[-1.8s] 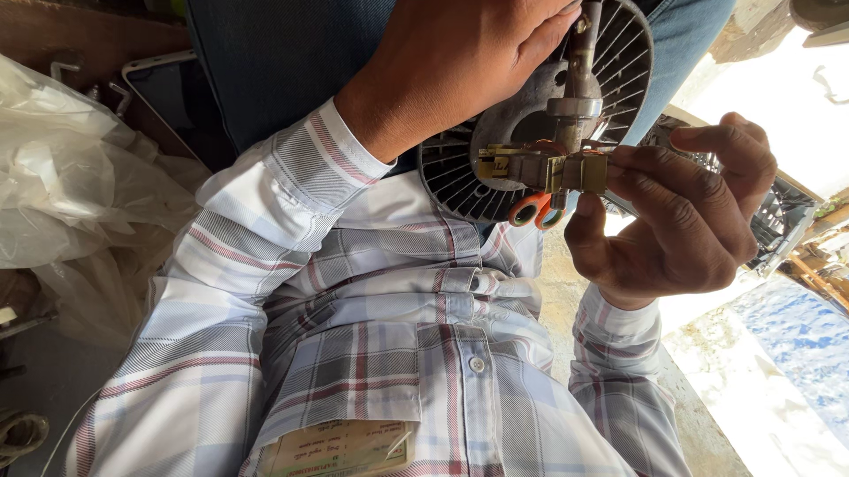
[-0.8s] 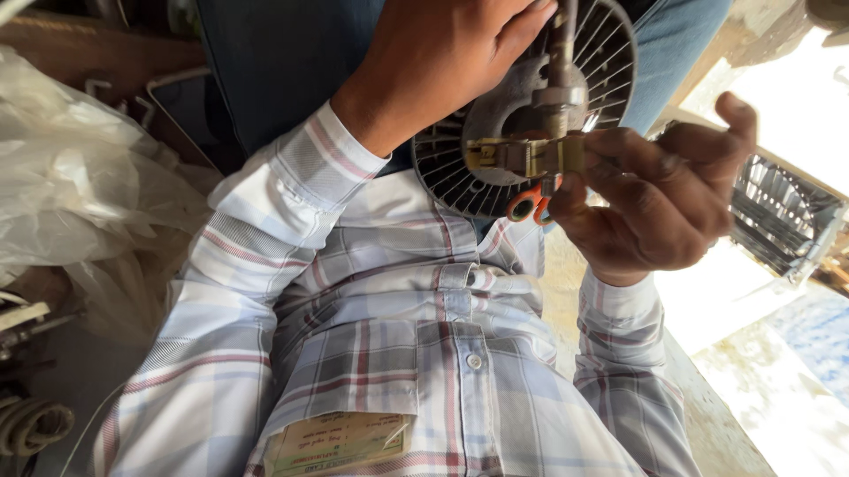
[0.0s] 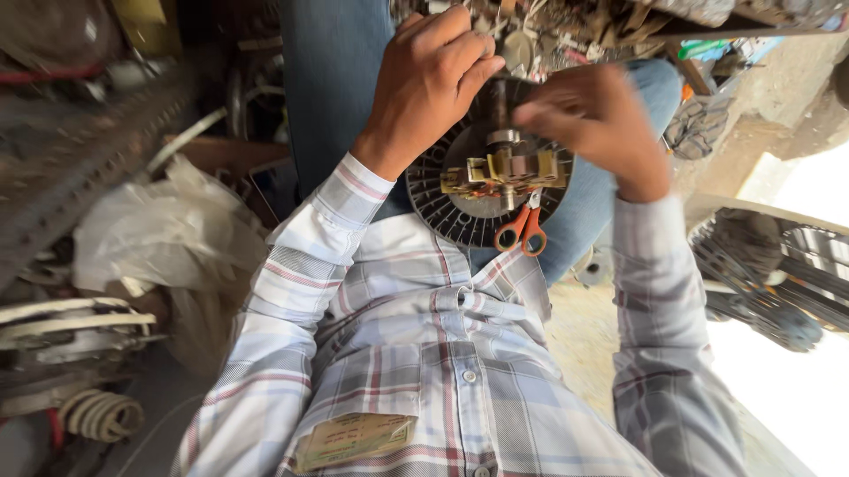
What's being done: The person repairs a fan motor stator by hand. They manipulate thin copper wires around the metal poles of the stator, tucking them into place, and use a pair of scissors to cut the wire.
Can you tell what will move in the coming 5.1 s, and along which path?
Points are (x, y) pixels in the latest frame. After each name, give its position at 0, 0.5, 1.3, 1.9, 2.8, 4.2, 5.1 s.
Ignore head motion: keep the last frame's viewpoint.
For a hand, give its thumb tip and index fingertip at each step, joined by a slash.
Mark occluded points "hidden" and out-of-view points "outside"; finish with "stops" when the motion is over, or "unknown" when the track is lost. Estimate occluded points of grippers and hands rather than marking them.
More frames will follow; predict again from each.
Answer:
fan motor stator with shaft: (505, 168) (505, 168) (507, 175) (505, 177) (497, 166) (507, 140) (507, 144)
thin copper wire: hidden (520, 186) (494, 165) (485, 143) (473, 159) hidden hidden
left hand: (508, 55)/(487, 52) (535, 203)/(528, 201) (492, 158)/(477, 150) (477, 124)/(465, 117) (462, 146)/(439, 142) (492, 150)/(493, 139) (484, 147)/(487, 142)
right hand: (533, 107)/(540, 103) (527, 137)/(522, 131) (497, 227)/(507, 194) (500, 233)/(500, 197) (502, 217)/(503, 188) (494, 162)/(503, 152) (496, 160)/(502, 160)

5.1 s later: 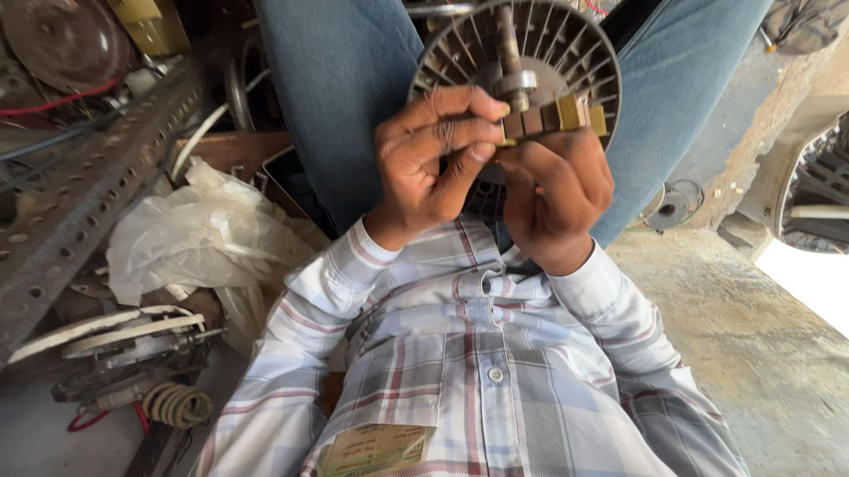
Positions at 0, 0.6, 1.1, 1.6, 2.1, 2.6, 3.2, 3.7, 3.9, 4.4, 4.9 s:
fan motor stator with shaft: (525, 125) (521, 141) (512, 161) (515, 165) (512, 162) (513, 163) (515, 188) (525, 183) (535, 195) stops
thin copper wire: hidden hidden hidden hidden hidden hidden (515, 186) (499, 115) (521, 98) (536, 44) (381, 181)
left hand: (493, 137)/(497, 128) (487, 163)/(445, 103) (492, 166)/(434, 100) (497, 167)/(418, 74) (495, 166)/(480, 130) (500, 168)/(502, 159) (489, 178)/(492, 167) (500, 114)/(467, 93) (510, 88)/(437, 68) outside/(478, 10) (542, 292)/(548, 251)
right hand: (512, 147)/(518, 151) (569, 168)/(582, 160) (521, 172)/(493, 147) (518, 192)/(490, 155) (528, 177)/(517, 153) (511, 184)/(510, 163) (550, 212)/(542, 160) (621, 129)/(560, 108) (546, 103)/(536, 111) (504, 111)/(494, 98) (545, 126)/(535, 119)

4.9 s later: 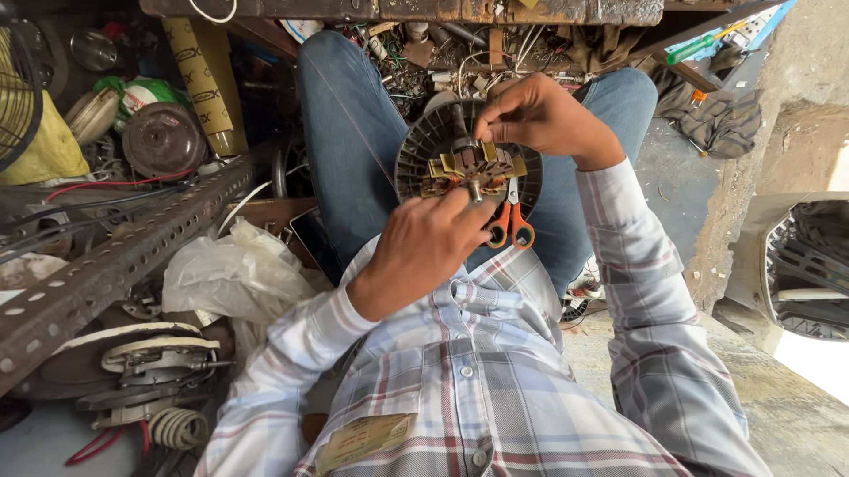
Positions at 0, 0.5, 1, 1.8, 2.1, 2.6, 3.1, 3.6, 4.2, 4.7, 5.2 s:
fan motor stator with shaft: (472, 167) (476, 169) (475, 171) (472, 168) (476, 175) (496, 168) (469, 175) (475, 172) (464, 171) (471, 182) (471, 182)
thin copper wire: (378, 166) (418, 138) (456, 113) (463, 232) (459, 129) (486, 156) (450, 160) (453, 183) (456, 210) (471, 110) (368, 167)
left hand: (489, 238)/(489, 204) (450, 195)/(431, 193) (454, 76)/(432, 81) (449, 209)/(437, 216) (448, 91)/(434, 96) (484, 192)/(482, 195) (448, 153)/(427, 155) (482, 89)/(472, 98) (451, 203)/(430, 205) (473, 87)/(457, 87) (466, 246)/(458, 245)
right hand: (486, 139)/(478, 134) (478, 230)/(474, 198) (501, 144)/(527, 156) (483, 221)/(480, 190) (481, 231)/(486, 194) (489, 140)/(479, 134) (475, 226)/(474, 189) (472, 119)/(469, 105) (478, 224)/(480, 190) (484, 120)/(497, 119) (490, 144)/(486, 135)

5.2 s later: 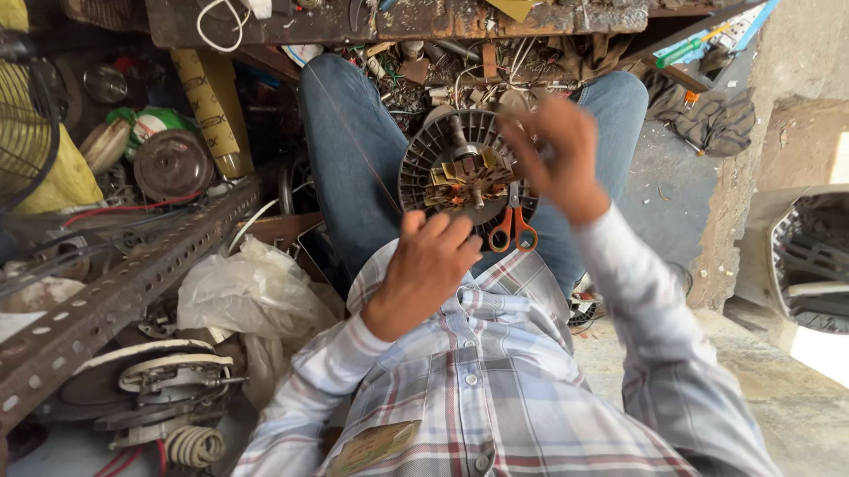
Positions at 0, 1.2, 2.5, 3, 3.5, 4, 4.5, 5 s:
thin copper wire: (378, 179) hidden (459, 163) (415, 166) (368, 168) (460, 181) (468, 137) (488, 175)
left hand: (477, 252)/(469, 251) (489, 142)/(481, 150) (455, 153)/(441, 144) (477, 100)/(470, 105) (463, 234)/(449, 236) (456, 183)/(445, 166) (474, 114)/(456, 111) (496, 209)/(482, 212)
right hand: (496, 151)/(492, 142) (483, 144)/(478, 137) (484, 213)/(483, 188) (477, 139)/(475, 132) (495, 204)/(497, 189) (483, 207)/(488, 181) (504, 160)/(523, 160) (493, 152)/(481, 148)

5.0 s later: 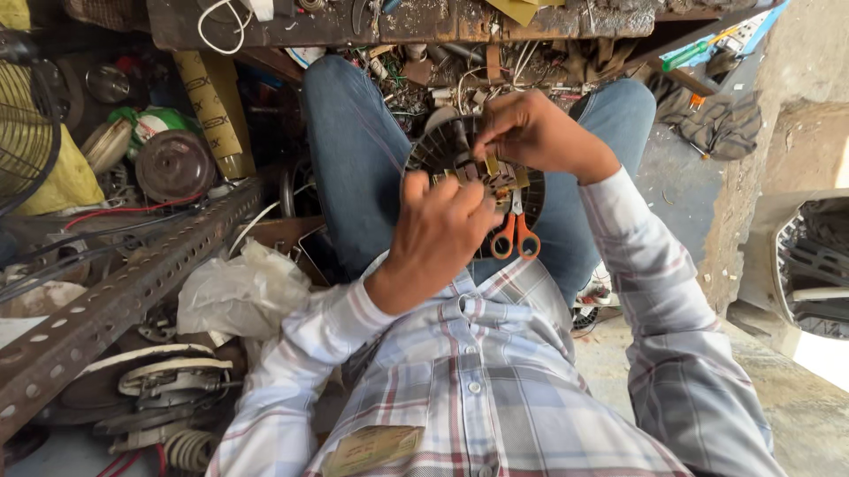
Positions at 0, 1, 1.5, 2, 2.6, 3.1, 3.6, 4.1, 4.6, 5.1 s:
thin copper wire: (486, 172) (411, 176) (372, 178) (453, 139) (487, 178) (458, 152) (395, 132) (326, 110) (348, 144) (368, 174)
left hand: (493, 207)/(479, 211) (490, 71)/(480, 68) (467, 263)/(466, 237) (442, 96)/(430, 96) (494, 239)/(487, 225) (449, 137)/(430, 136) (493, 132)/(482, 136) (455, 204)/(436, 209) (488, 90)/(474, 86) (459, 244)/(446, 243)
right hand: (491, 147)/(478, 144) (477, 128)/(479, 116) (494, 171)/(490, 162) (489, 217)/(487, 191) (492, 138)/(479, 135) (483, 221)/(480, 184) (479, 130)/(470, 122) (488, 215)/(481, 190) (476, 126)/(480, 111) (490, 193)/(479, 180)

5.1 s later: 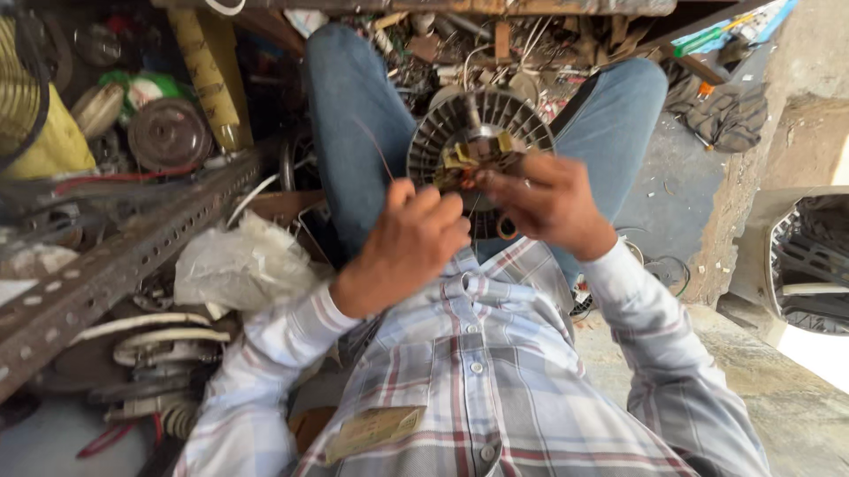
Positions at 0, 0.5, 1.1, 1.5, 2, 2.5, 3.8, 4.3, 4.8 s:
fan motor stator with shaft: (482, 155) (482, 160) (491, 157) (486, 157) (486, 157) (484, 160) (499, 155) (487, 155) (482, 155)
thin copper wire: (381, 156) (465, 111) (460, 108) (481, 120) (388, 167) (466, 123) (498, 146) (387, 144) (476, 104)
left hand: (469, 233)/(456, 231) (466, 69)/(449, 72) (450, 49)/(432, 54) (496, 41)/(480, 49) (463, 255)/(449, 258) (447, 82)/(442, 81) (492, 167)/(483, 178) (470, 237)/(464, 239) (483, 67)/(464, 58)
right hand: (502, 183)/(493, 169) (493, 218)/(490, 186) (497, 209)/(500, 182) (483, 116)/(477, 107) (510, 178)/(508, 161) (485, 223)/(491, 190) (493, 122)/(488, 117) (506, 203)/(497, 181) (514, 128)/(527, 130)

